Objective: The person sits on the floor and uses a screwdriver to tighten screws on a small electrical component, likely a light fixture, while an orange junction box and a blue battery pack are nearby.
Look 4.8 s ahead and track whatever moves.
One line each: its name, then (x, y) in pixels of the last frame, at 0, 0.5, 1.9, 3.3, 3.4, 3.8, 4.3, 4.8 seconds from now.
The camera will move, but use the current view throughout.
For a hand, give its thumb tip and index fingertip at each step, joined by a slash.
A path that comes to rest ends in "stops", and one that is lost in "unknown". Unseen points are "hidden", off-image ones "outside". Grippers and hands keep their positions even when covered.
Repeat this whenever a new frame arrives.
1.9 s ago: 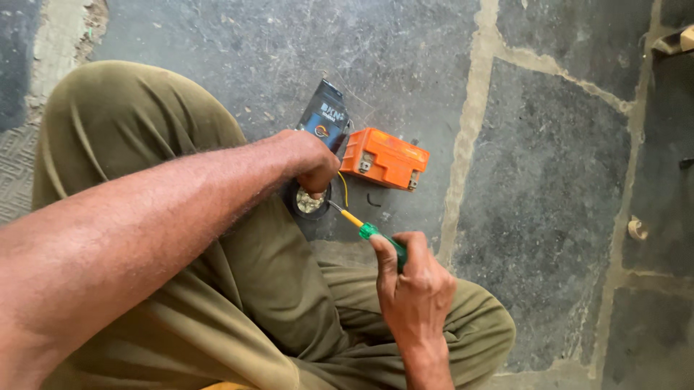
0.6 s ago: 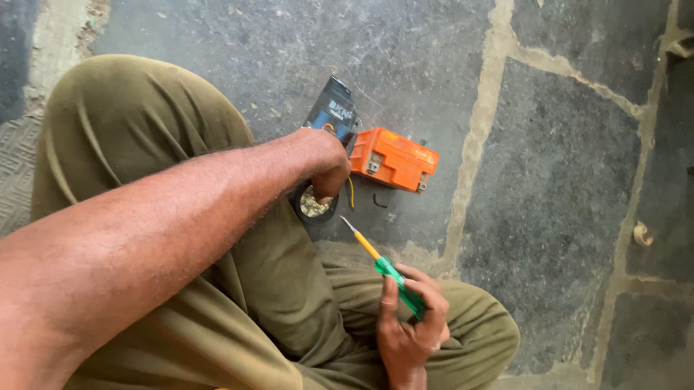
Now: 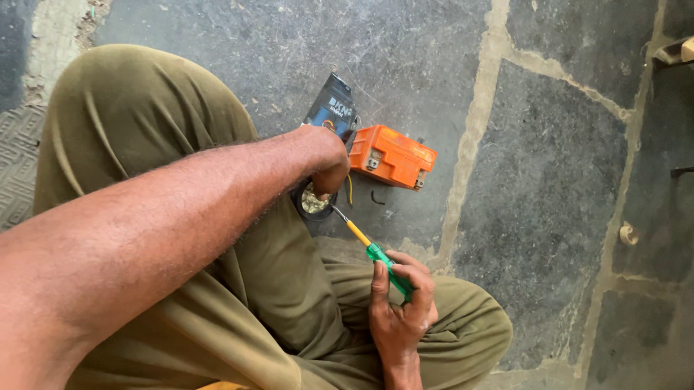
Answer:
green and yellow screwdriver: (375, 252) (377, 242) (384, 238) (392, 254) (391, 254) (380, 248) (373, 251) (376, 252)
right hand: (377, 264)/(397, 265) (374, 259)/(389, 255) (392, 254)/(409, 249) (395, 270)/(414, 259) (394, 271)/(415, 262) (385, 264)/(404, 259) (375, 268)/(393, 263) (376, 268)/(397, 264)

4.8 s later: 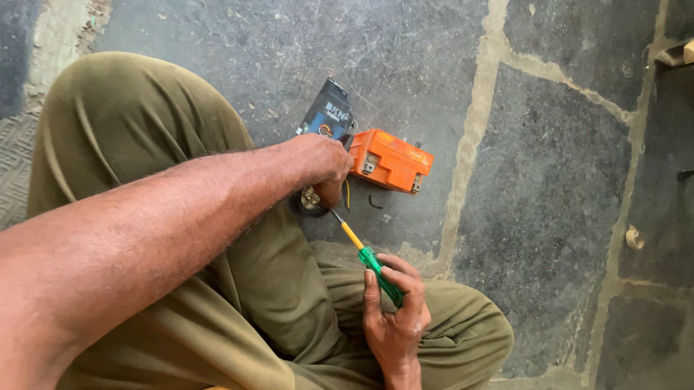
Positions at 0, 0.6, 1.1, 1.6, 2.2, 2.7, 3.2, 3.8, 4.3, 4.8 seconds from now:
green and yellow screwdriver: (368, 257) (380, 245) (386, 243) (387, 236) (378, 242) (373, 239) (370, 235) (367, 235) (361, 225) (371, 237)
left hand: (324, 201)/(330, 180) (327, 202)/(332, 180) (328, 201)/(333, 181) (328, 201)/(332, 182) (318, 206)/(325, 186) (318, 189)/(326, 187) (312, 192)/(321, 195) (316, 190)/(322, 190) (313, 192)/(319, 196) (312, 195)/(317, 198)
right hand: (368, 273)/(388, 268) (388, 253)/(405, 250) (396, 254)/(416, 249) (401, 248)/(418, 239) (389, 255)/(407, 244) (375, 252)/(391, 245) (367, 241)/(382, 233) (361, 242)/(378, 243) (355, 237)/(376, 233) (353, 242)/(376, 237)

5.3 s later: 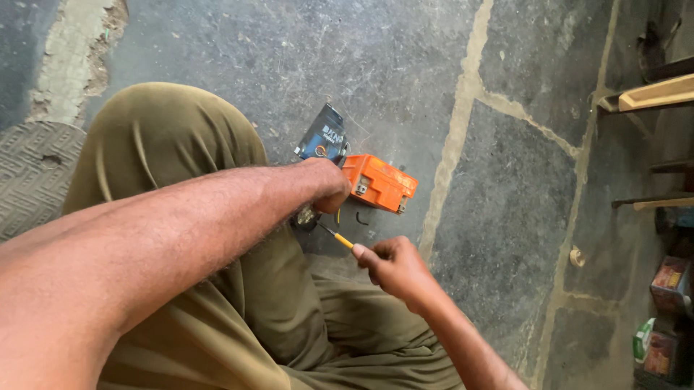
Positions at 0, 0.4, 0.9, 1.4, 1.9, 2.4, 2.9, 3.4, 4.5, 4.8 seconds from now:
right hand: (354, 251)/(369, 266) (347, 264)/(363, 251) (358, 240)/(356, 256) (352, 261)/(366, 257) (352, 267)/(365, 249) (356, 242)/(356, 247) (357, 259)/(364, 241) (357, 253)/(367, 241) (357, 253)/(362, 242) (381, 256)/(363, 227)

